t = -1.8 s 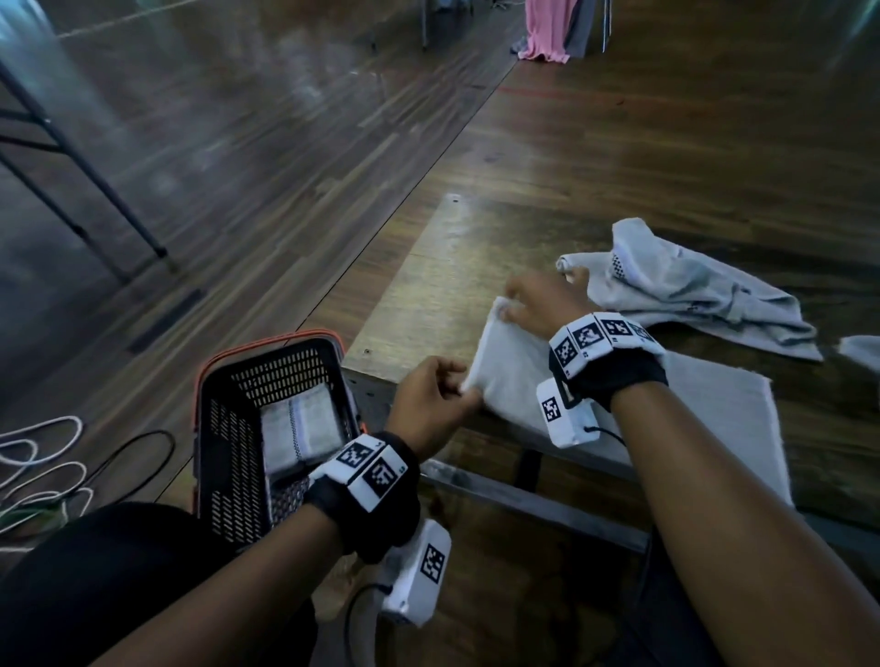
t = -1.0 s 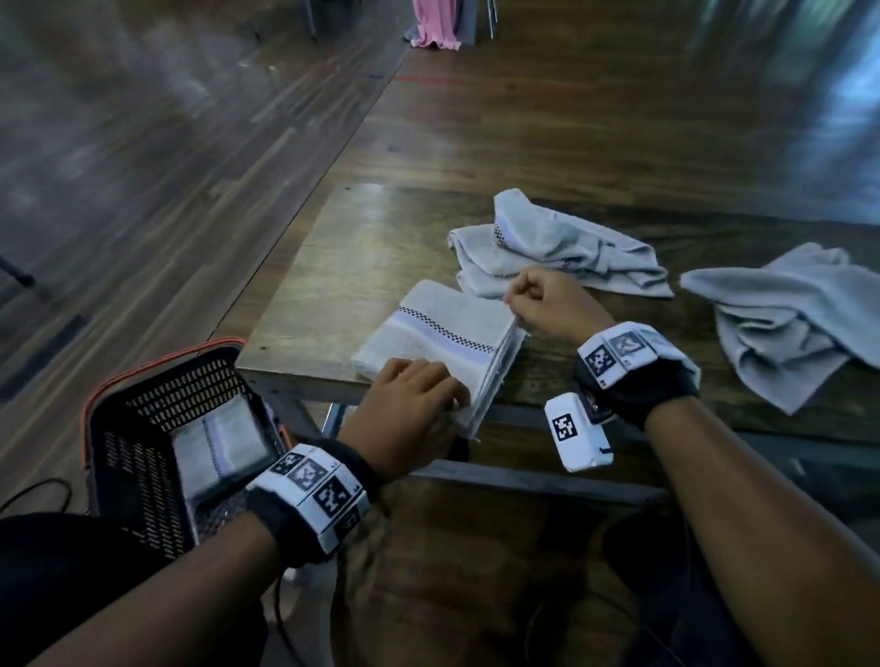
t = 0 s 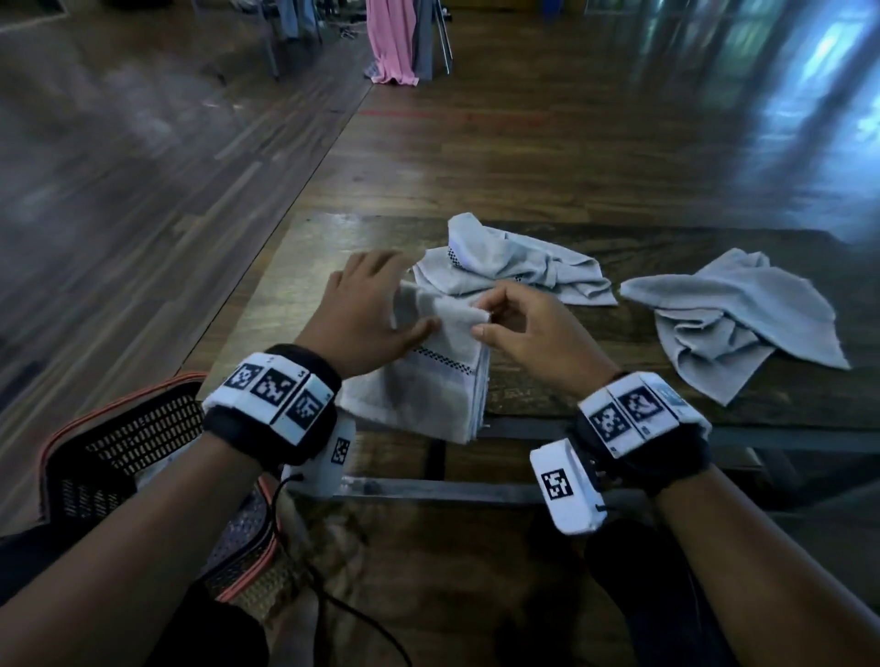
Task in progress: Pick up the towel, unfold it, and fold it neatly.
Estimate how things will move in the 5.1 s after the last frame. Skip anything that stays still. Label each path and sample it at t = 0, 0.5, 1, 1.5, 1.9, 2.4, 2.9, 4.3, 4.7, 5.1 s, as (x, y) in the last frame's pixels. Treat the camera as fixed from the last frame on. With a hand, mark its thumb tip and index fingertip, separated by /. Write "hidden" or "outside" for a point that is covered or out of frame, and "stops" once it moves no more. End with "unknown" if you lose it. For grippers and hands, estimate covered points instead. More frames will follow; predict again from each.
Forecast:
white towel with checkered stripe: (424, 369) (465, 454) (504, 534) (504, 534) (507, 529) (506, 532) (525, 548) (459, 398) stops
left hand: (433, 321)/(423, 256) (451, 362)/(449, 358) (473, 415)/(462, 383) (467, 392)/(459, 356) (465, 391)/(459, 356) (467, 392)/(460, 359) (484, 499)/(499, 430) (422, 371)/(394, 371) (417, 351)/(425, 339) (415, 330)/(417, 327)
right hand: (470, 327)/(472, 313) (507, 403)/(503, 397) (503, 400)/(504, 394) (509, 567)/(511, 560) (477, 585)/(493, 563) (486, 565)/(491, 538) (538, 506)/(531, 498) (500, 352)/(509, 330) (501, 356)/(508, 342) (507, 337)/(513, 333)

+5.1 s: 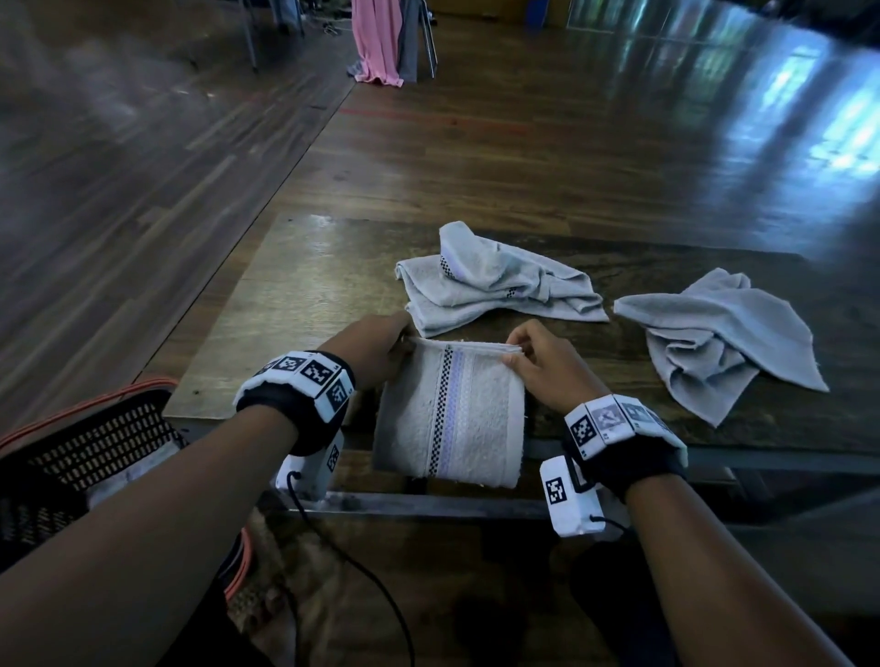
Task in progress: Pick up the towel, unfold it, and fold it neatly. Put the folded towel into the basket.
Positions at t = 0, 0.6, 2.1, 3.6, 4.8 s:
white towel with checkered stripe: (451, 413) (452, 415) (453, 399) outside (145, 491)
left hand: (406, 344)/(407, 340) (408, 349)/(410, 352) (408, 369)/(375, 372) outside (93, 518)/(86, 512)
right hand: (502, 353)/(508, 350) (511, 361)/(517, 356) (501, 394)/(525, 410) (132, 616)/(159, 589) (179, 466)/(183, 455)

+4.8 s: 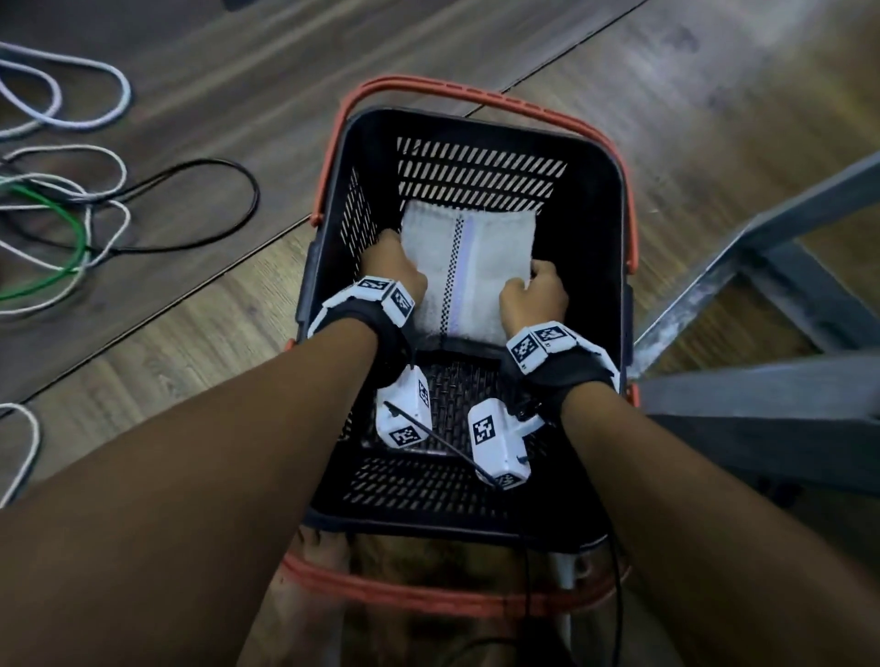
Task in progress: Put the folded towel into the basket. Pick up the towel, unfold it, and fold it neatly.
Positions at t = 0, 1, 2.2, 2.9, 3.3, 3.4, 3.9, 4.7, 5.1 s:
white towel with checkered stripe: (465, 275) (479, 314) stops
left hand: (405, 265)/(398, 247) (434, 289)/(383, 295) unknown
right hand: (524, 281)/(526, 263) (513, 339)/(519, 312) unknown

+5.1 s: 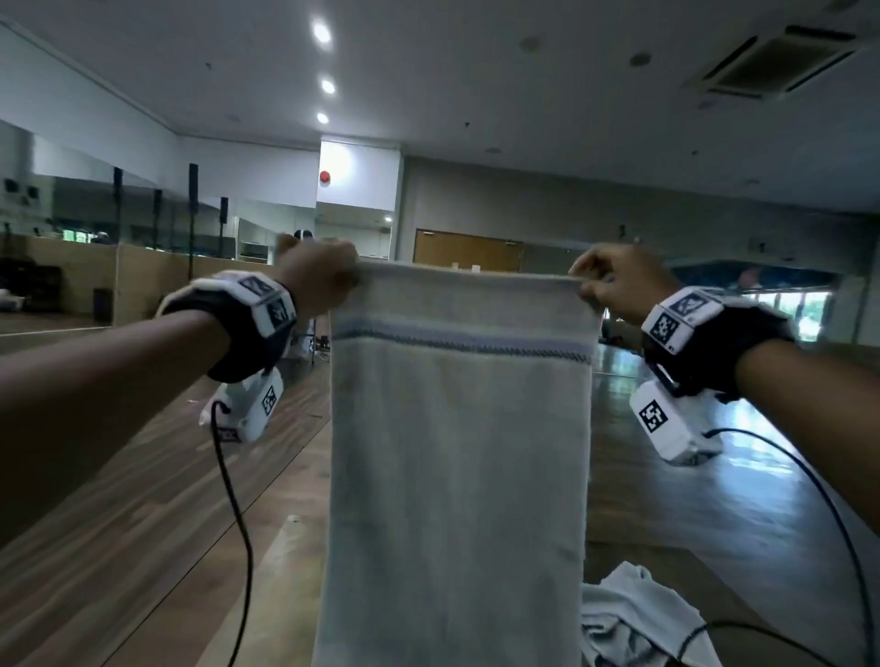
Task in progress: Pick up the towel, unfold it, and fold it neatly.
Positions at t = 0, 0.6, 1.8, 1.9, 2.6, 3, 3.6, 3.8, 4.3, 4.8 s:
white towel with checkered stripe: (459, 468) (432, 480) outside outside outside outside outside outside outside outside
left hand: (357, 268)/(346, 278) (340, 332)/(331, 343) (315, 658)/(317, 659) (317, 641)/(318, 639) (313, 660)/(307, 657) outside outside outside outside outside
right hand: (581, 290)/(572, 277) (554, 344)/(557, 345) (500, 658)/(498, 658) (496, 652)/(496, 654) (490, 664)/(496, 664) outside outside outside outside outside

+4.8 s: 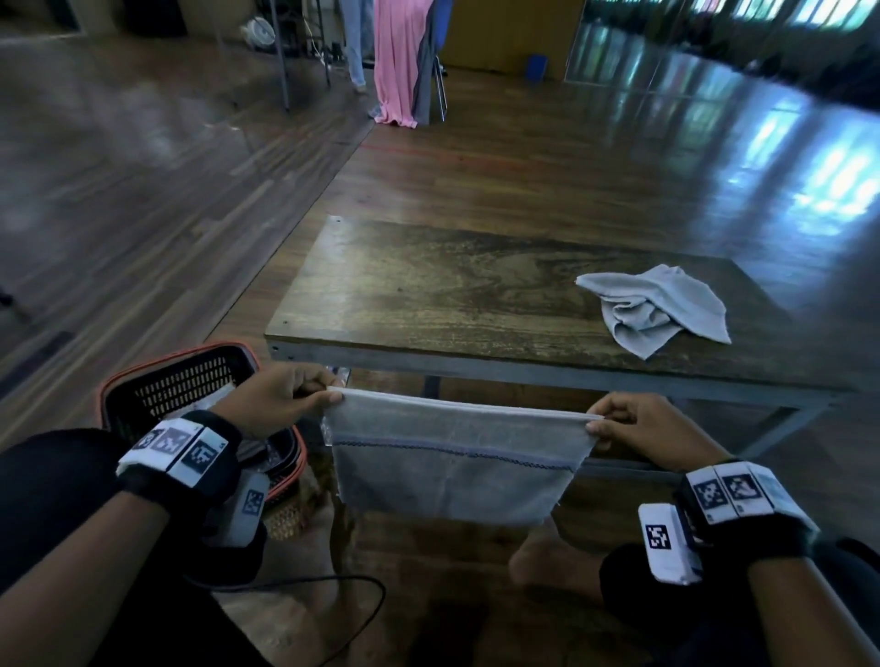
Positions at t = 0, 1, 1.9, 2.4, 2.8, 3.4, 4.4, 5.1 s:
white towel with checkered stripe: (457, 457) (447, 306) (447, 342) (447, 341) (448, 278) (452, 287) (454, 292) (450, 302)
left hand: (340, 397)/(338, 400) (345, 311)/(346, 315) (365, 300)/(363, 301) (366, 300)/(365, 300) (359, 236)/(362, 229) (360, 300)/(362, 293) (380, 310)/(383, 306) (427, 300)/(420, 278)
right hand: (586, 426)/(585, 425) (576, 342)/(569, 334) (524, 309)/(524, 309) (524, 313)/(524, 310) (545, 257)/(540, 249) (540, 320)/(537, 315) (528, 322)/(519, 319) (441, 304)/(456, 279)

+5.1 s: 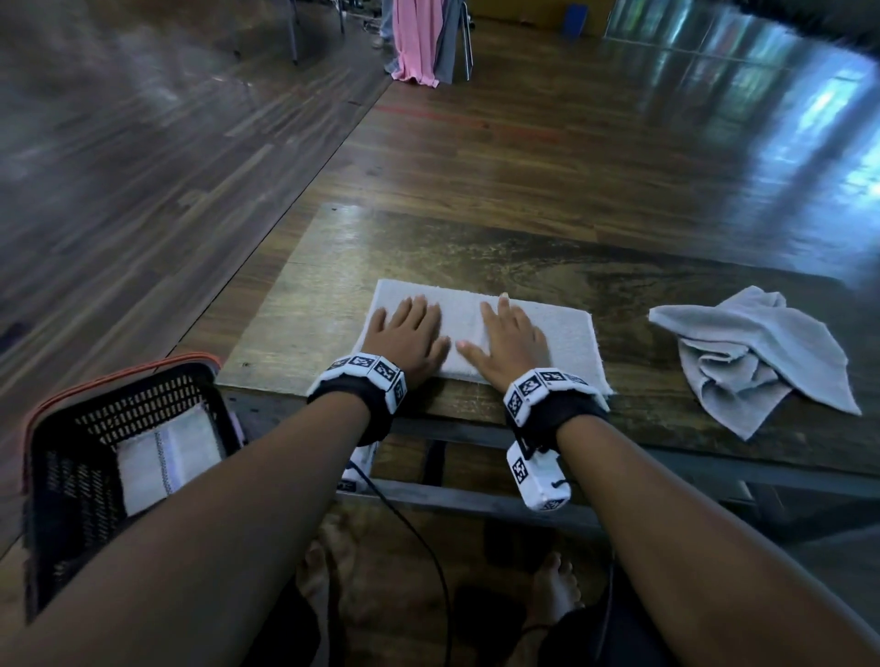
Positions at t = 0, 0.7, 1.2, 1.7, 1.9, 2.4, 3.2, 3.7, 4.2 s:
white towel with checkered stripe: (474, 337) (479, 368) (474, 365) (479, 370) (456, 369) (474, 371) (456, 349) (456, 354) (469, 361)
left hand: (443, 336)/(434, 302) (402, 353)/(395, 344) (451, 358)/(447, 324) (370, 368)/(346, 345) (361, 395)/(327, 416) (361, 396)/(342, 396) (423, 349)/(418, 335) (486, 413)/(490, 395) (498, 437)/(502, 412)
right hand: (461, 341)/(483, 304) (534, 379)/(551, 357) (477, 371)/(475, 337) (560, 355)/(585, 318) (466, 313)/(482, 282) (371, 314)/(378, 294) (474, 247)/(473, 269) (519, 314)/(511, 318) (542, 329)/(530, 325)

